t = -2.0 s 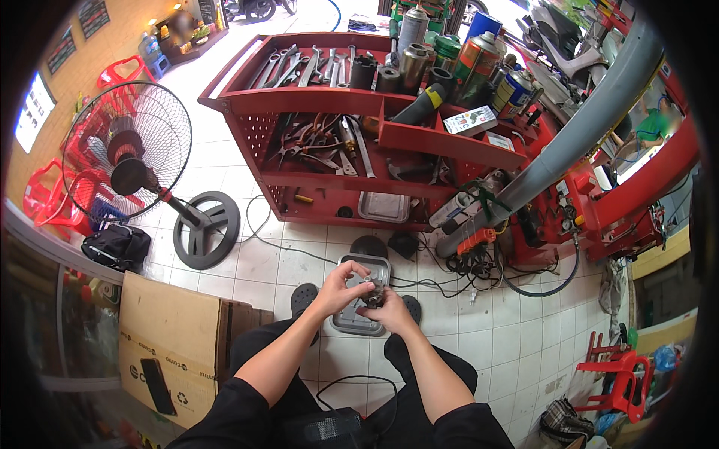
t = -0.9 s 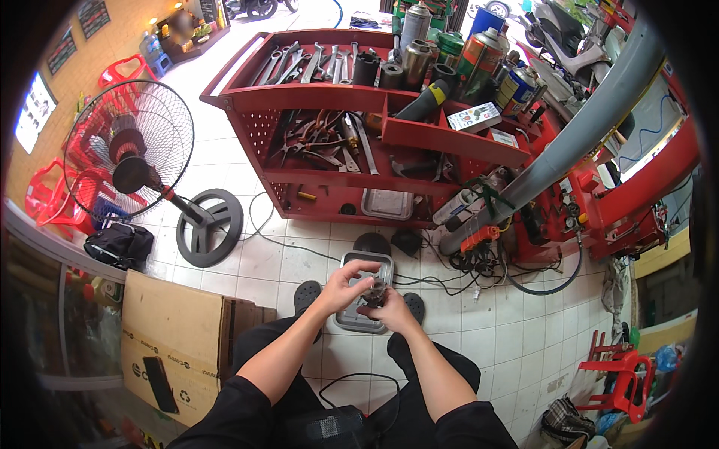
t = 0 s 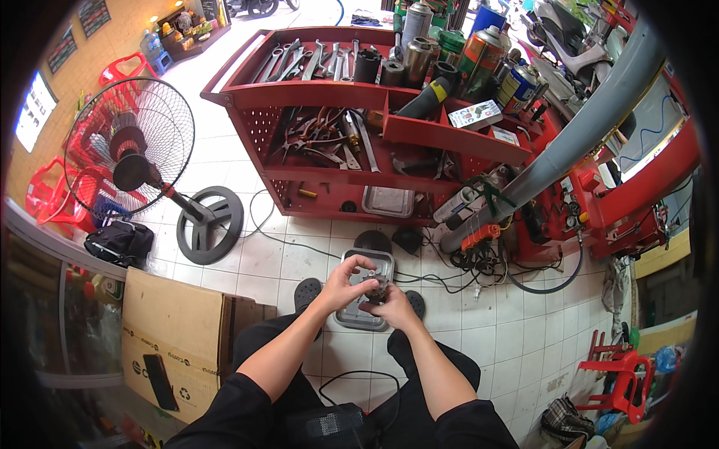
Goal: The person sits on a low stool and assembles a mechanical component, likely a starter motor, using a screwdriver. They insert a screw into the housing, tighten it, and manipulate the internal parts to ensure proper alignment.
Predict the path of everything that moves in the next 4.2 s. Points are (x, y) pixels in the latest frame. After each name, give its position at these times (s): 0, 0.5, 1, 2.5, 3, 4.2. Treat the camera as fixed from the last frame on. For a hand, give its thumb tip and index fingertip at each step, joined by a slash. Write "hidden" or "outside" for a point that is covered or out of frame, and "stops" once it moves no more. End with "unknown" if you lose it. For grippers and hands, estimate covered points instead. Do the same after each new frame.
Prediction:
left hand: (373, 280)/(376, 264) (375, 284)/(377, 266) (376, 280)/(379, 263) (378, 283)/(373, 274) (383, 292)/(377, 260) (383, 305)/(381, 287)
right hand: (361, 307)/(369, 282) (362, 305)/(370, 282) (362, 306)/(372, 284) (361, 306)/(371, 281) (362, 302)/(373, 282) (400, 273)/(405, 271)

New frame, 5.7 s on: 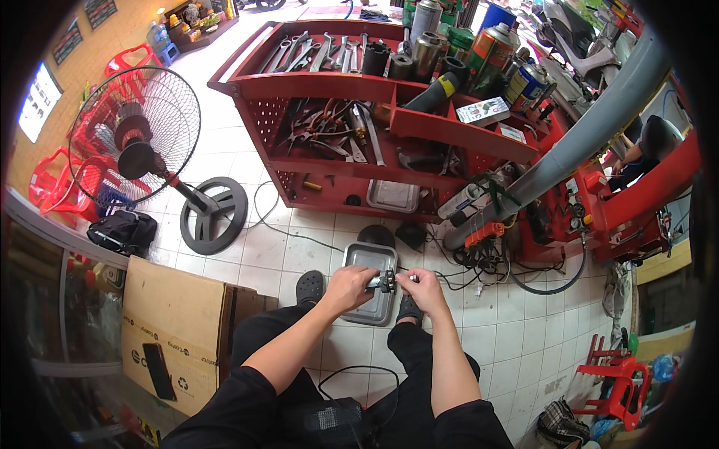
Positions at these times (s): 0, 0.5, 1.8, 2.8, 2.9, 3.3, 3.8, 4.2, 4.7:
left hand: (371, 291)/(376, 274) (363, 288)/(373, 274) (366, 289)/(375, 275) (364, 288)/(374, 275) (364, 289)/(373, 274) (361, 284)/(370, 269) (359, 282)/(364, 268) (362, 282)/(367, 267) (375, 295)/(380, 263)
right hand: (399, 275)/(401, 278) (395, 279)/(398, 284) (395, 280)/(396, 288) (399, 274)/(401, 288) (402, 270)/(404, 288) (414, 263)/(411, 277) (403, 272)/(406, 275) (408, 264)/(409, 277) (397, 272)/(406, 281)

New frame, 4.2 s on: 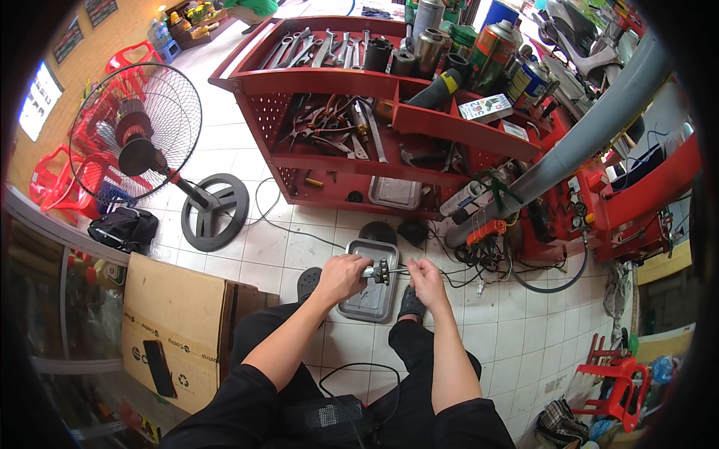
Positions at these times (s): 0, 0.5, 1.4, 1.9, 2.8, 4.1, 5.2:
left hand: (363, 279)/(368, 264) (376, 292)/(381, 260) (386, 288)/(385, 265) (389, 294)/(385, 255) (372, 283)/(380, 257) (376, 286)/(385, 271) (384, 279)/(381, 268)
right hand: (409, 261)/(410, 274) (398, 269)/(407, 278) (391, 272)/(402, 282) (377, 280)/(390, 287) (395, 271)/(405, 281) (383, 278)/(394, 284) (380, 293)/(382, 268)

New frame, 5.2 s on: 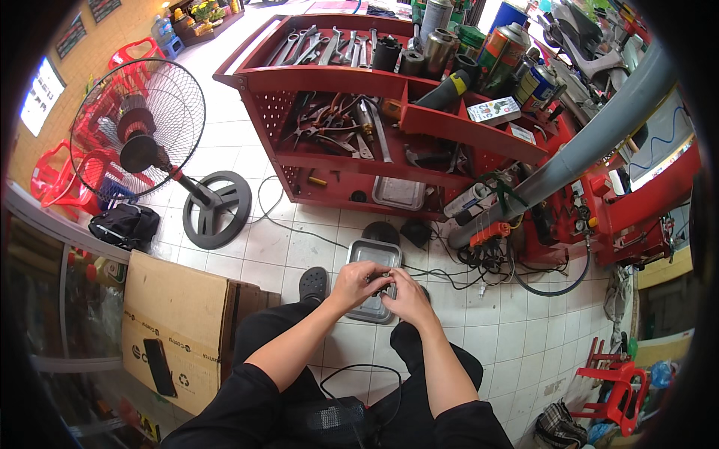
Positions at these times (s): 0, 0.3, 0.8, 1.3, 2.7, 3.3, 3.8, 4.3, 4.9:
left hand: (390, 281)/(387, 270) (389, 278)/(386, 268) (385, 273)/(379, 264) (390, 279)/(386, 269) (387, 277)/(382, 268) (389, 279)/(384, 269) (391, 282)/(388, 273) (398, 285)/(402, 270) (386, 273)/(387, 264)
right hand: (385, 294)/(387, 269) (381, 292)/(393, 266) (377, 291)/(397, 297) (380, 293)/(393, 266) (379, 298)/(394, 293) (381, 296)/(395, 259) (375, 303)/(387, 277) (385, 291)/(397, 272) (378, 299)/(394, 289)

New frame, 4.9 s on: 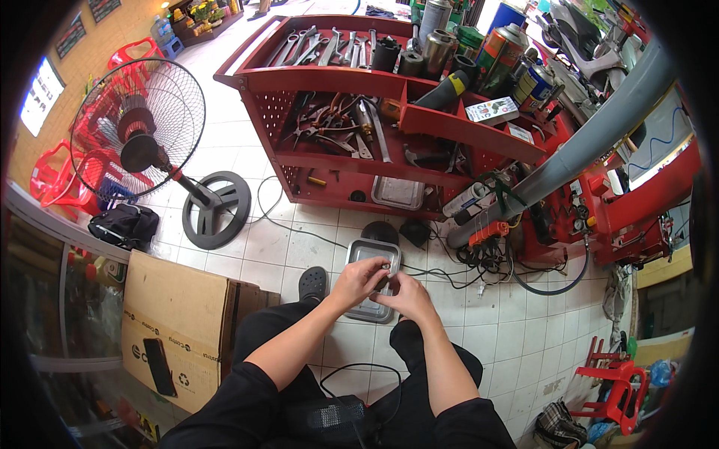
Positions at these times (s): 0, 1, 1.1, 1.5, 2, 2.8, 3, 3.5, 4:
left hand: (385, 272)/(386, 263) (386, 273)/(389, 263) (386, 272)/(389, 263) (381, 268)/(383, 261) (379, 262)/(381, 255) (366, 245)/(377, 241) (367, 243)/(377, 243) stops
right hand: (377, 298)/(393, 287) (381, 293)/(390, 267) (381, 292)/(390, 267) (368, 311)/(386, 320) (374, 304)/(394, 262) (370, 296)/(379, 279) (369, 297)/(375, 282) (368, 299)/(372, 289) (369, 299)/(373, 290)

